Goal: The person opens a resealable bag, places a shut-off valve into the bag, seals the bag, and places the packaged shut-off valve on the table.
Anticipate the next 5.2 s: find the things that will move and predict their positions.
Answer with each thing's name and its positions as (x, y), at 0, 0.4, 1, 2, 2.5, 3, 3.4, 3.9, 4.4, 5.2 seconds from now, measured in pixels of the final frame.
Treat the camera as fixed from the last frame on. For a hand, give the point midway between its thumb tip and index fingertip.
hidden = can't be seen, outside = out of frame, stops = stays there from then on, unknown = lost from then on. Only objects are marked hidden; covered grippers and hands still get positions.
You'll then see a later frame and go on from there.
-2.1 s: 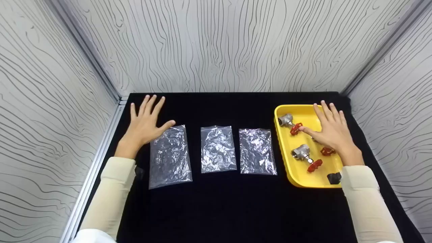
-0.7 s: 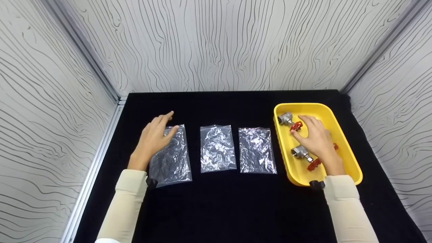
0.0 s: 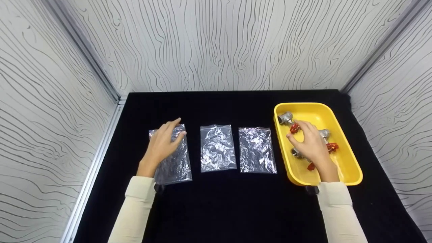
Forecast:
left hand: (188, 131) (192, 135) (201, 141) (221, 151) (230, 155) (239, 159) (245, 162) stops
right hand: (296, 134) (292, 137) (286, 143) (275, 153) (271, 156) (269, 157) (270, 157) (272, 158) (275, 158) (275, 155)

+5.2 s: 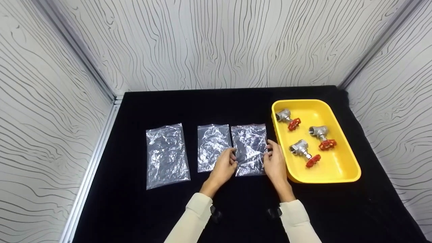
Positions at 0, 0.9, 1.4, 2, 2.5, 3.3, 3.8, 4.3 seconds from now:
clear resealable plastic bag: (250, 150) (245, 145) (240, 148) (239, 149) (237, 149) (233, 151) (232, 153) (229, 154)
left hand: (241, 161) (234, 151) (228, 145) (226, 142) (225, 142) (222, 147) stops
right hand: (274, 153) (268, 148) (262, 150) (260, 150) (260, 148) (256, 150) (254, 152) (251, 155)

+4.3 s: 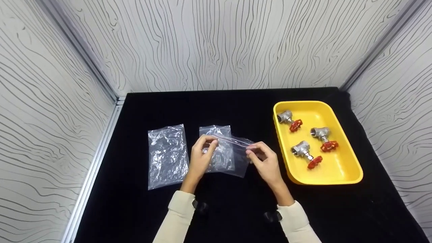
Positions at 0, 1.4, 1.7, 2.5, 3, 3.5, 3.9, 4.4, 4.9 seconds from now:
left hand: (222, 146) (237, 151) (235, 154) (238, 162) (235, 162) (229, 162) (229, 163) (224, 162) (231, 161)
right hand: (252, 156) (238, 163) (241, 163) (242, 158) (242, 159) (247, 157) (248, 156) (251, 158) (247, 157)

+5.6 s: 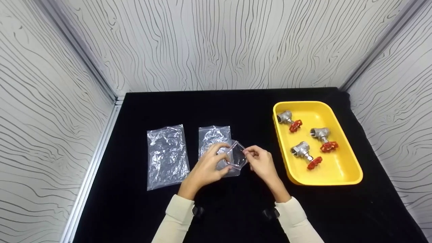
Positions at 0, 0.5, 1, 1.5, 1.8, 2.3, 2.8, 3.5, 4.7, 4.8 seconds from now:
clear resealable plastic bag: (226, 161) (224, 163) (221, 167) stops
right hand: (249, 158) (250, 158) (256, 151) (267, 145) (274, 142) (288, 139) (297, 140) (303, 148) (304, 155) (304, 154)

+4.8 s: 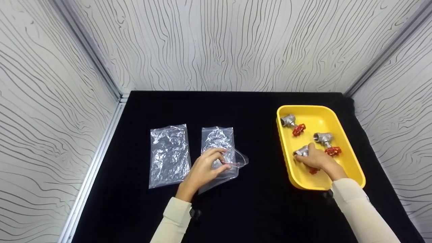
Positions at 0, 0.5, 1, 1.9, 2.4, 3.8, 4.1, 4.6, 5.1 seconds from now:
metal shut-off valve with red handwheel: (308, 157) (308, 157) (309, 156) (312, 154) (311, 152) (297, 149) (295, 148) (288, 148) (281, 147)
right hand: (307, 158) (309, 158) (308, 162) (311, 157) (309, 156) (296, 154) (294, 154) (287, 153) (281, 154)

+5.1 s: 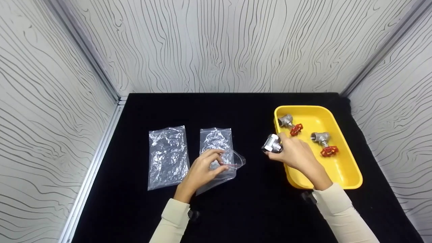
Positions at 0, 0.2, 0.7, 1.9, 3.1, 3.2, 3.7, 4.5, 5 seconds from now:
metal shut-off valve with red handwheel: (279, 146) (275, 146) (266, 147) (249, 156) (243, 162) (243, 162) (242, 164) (237, 166) (231, 167)
left hand: (230, 173) (230, 173) (230, 173) (231, 173) (234, 176) (234, 177) stops
right hand: (279, 154) (276, 154) (265, 155) (248, 164) (243, 171) (242, 171) (243, 174) stops

